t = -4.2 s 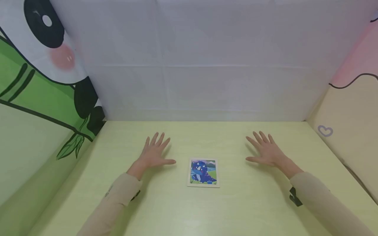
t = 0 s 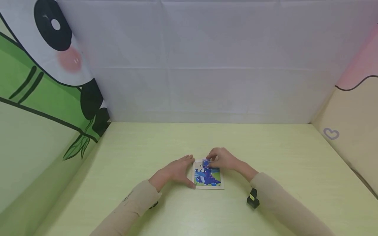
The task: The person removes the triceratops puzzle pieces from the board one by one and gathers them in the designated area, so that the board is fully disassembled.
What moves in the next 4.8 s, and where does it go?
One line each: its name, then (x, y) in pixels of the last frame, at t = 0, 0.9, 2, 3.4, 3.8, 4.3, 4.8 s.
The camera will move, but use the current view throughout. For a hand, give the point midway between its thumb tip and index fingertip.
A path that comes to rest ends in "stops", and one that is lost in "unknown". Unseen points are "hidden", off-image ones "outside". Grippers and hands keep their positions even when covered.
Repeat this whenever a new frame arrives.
blue and purple corner puzzle piece: (206, 163) (233, 162) stops
right hand: (202, 162) (229, 162) (225, 158) (202, 165) stops

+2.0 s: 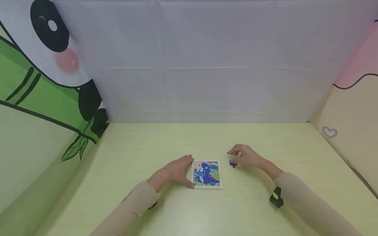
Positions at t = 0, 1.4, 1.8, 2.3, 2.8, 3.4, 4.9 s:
blue and white edge puzzle piece: (206, 165) (206, 165) (206, 165) (206, 165) (206, 165) (210, 162) (245, 163)
right hand: (223, 158) (200, 165) (200, 165) (200, 164) (200, 165) (206, 162) (241, 163)

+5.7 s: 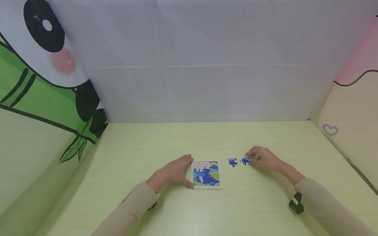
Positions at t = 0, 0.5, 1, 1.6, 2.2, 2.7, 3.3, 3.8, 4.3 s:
teal landscape corner puzzle piece: (214, 165) (214, 165) (214, 165) (214, 166) (214, 165) (214, 165) (221, 162) (238, 158) (255, 160)
right hand: (242, 159) (227, 157) (212, 163) (208, 166) (209, 165) (209, 164) (216, 161) (234, 157) (251, 159)

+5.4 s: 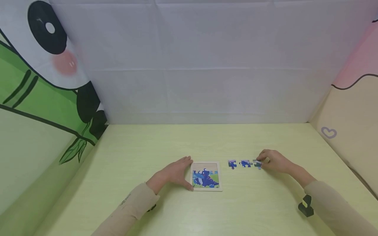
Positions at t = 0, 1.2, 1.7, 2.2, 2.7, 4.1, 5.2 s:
light blue edge puzzle piece: (197, 175) (197, 175) (197, 175) (198, 174) (198, 174) (214, 170) (235, 174)
right hand: (253, 163) (202, 168) (193, 173) (191, 174) (191, 175) (208, 170) (229, 174)

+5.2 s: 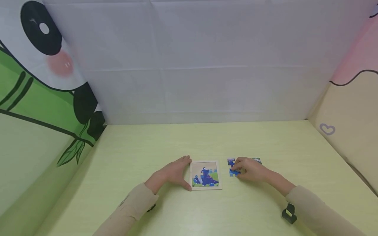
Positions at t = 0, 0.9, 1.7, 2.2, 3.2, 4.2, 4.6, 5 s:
dark blue center puzzle piece: (205, 174) (205, 174) (205, 174) (205, 173) (206, 173) (205, 173) (205, 172) (213, 170)
right hand: (228, 173) (216, 171) (199, 172) (200, 172) (199, 172) (200, 172) (199, 171) (209, 170)

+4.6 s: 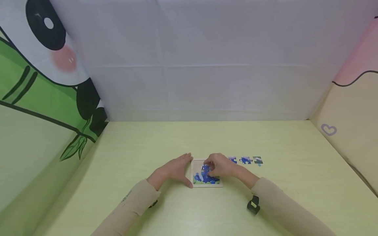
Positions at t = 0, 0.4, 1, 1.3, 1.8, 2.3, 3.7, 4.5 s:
dark blue center puzzle piece: (206, 170) (214, 168) (244, 169) (249, 171) (249, 171) (249, 171) hidden hidden
right hand: (200, 169) (210, 167) (238, 168) (243, 169) (243, 169) (242, 168) (207, 172) (208, 172)

